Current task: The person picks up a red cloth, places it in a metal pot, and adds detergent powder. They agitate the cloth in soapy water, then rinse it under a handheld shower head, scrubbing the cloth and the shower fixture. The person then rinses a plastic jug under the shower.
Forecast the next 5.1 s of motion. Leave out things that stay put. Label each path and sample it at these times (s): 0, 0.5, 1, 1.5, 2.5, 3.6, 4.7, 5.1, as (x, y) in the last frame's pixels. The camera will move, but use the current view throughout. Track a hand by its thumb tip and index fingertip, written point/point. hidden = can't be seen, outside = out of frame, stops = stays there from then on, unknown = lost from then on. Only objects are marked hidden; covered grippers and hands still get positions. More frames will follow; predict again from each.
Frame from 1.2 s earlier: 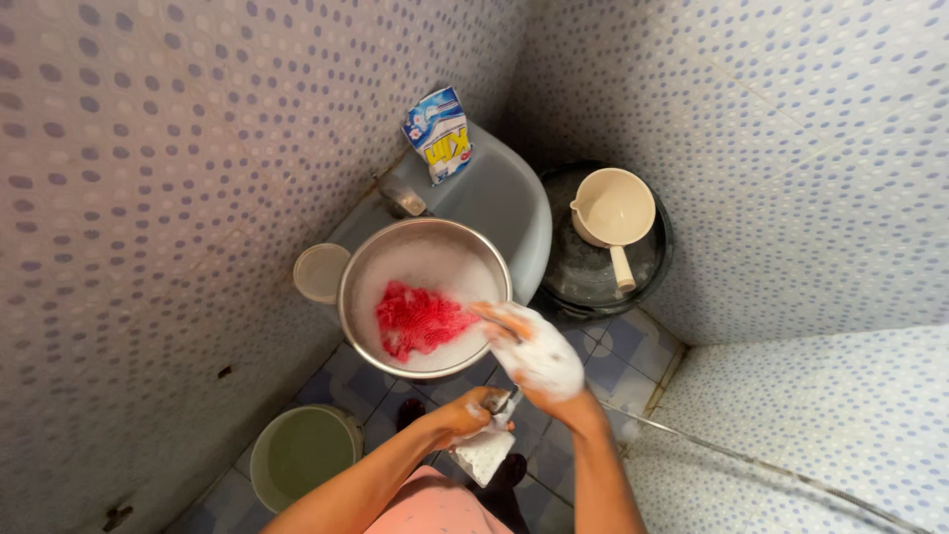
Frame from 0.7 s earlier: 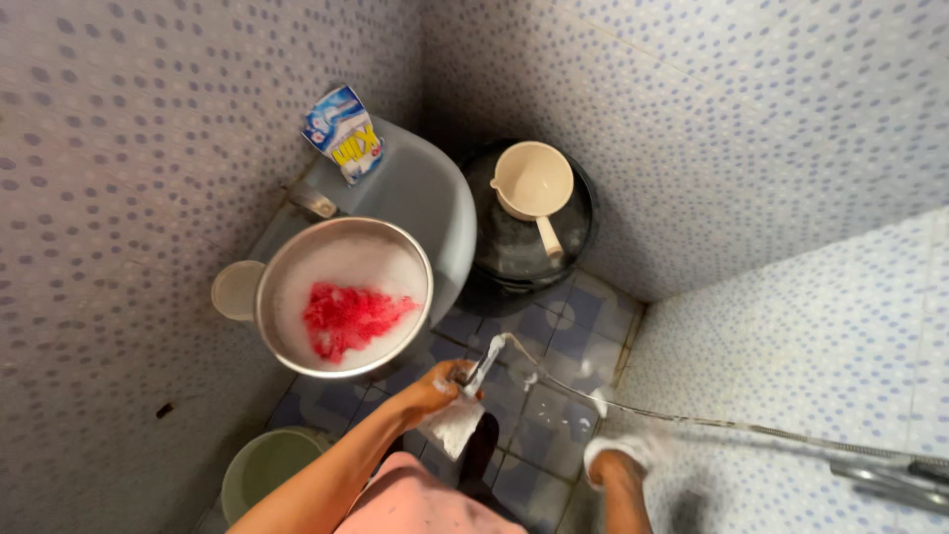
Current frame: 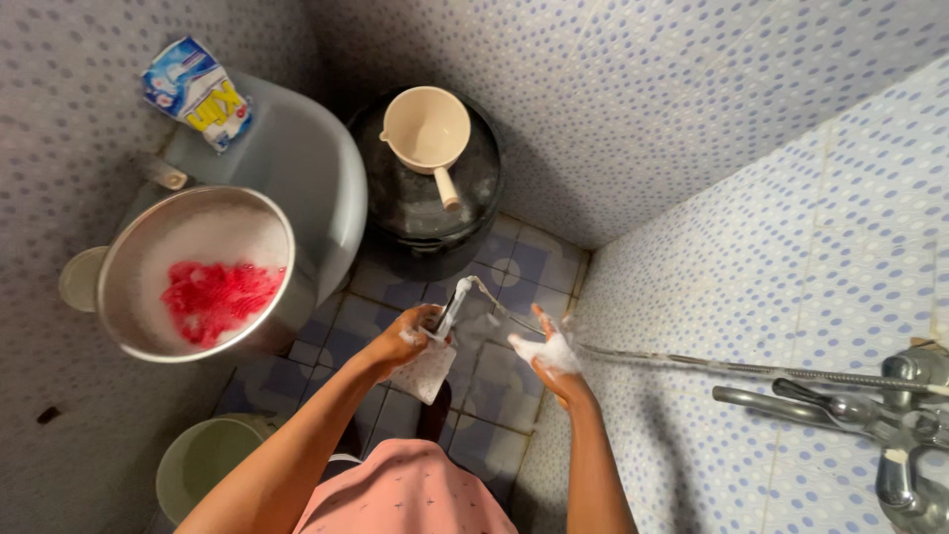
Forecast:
cream plastic jug with long handle: (427, 131) (427, 131) (427, 131) (414, 149) (217, 438) (211, 463) (199, 444) (389, 368)
square handheld shower head with hose: (427, 362) (415, 370) (347, 434) (296, 483) outside outside (233, 494) (365, 408)
left hand: (424, 344)/(445, 312) (408, 356)/(420, 322) (353, 415)/(346, 387) (301, 462)/(295, 433) outside outside (219, 472)/(230, 459) (367, 365)/(377, 350)
right hand: (508, 341)/(517, 314) (523, 260)/(528, 246) (451, 174)/(451, 186) (429, 223)/(429, 231) (287, 425)/(292, 422) (257, 459)/(260, 444) (274, 500)/(293, 484) (434, 469)/(454, 460)

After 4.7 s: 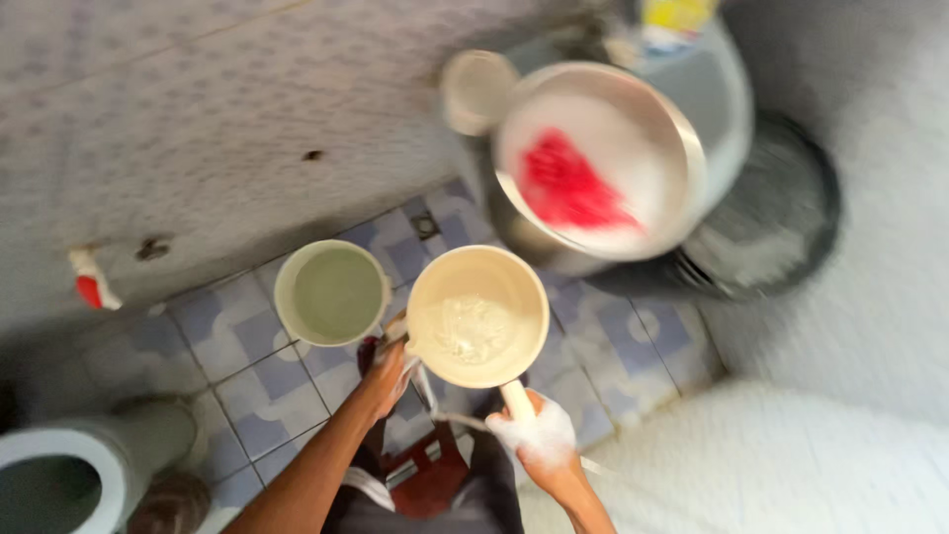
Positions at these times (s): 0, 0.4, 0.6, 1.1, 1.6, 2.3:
cream plastic jug with long handle: (477, 316) (754, 426) (941, 501) outside outside outside
square handheld shower head with hose: (406, 356) (602, 400) (706, 436) (894, 495) outside outside
left hand: (414, 330)/(418, 322) (643, 369)/(647, 358) (755, 401)/(755, 399) (892, 524)/(926, 510) outside outside
right hand: (493, 416)/(504, 412) outside outside outside outside outside

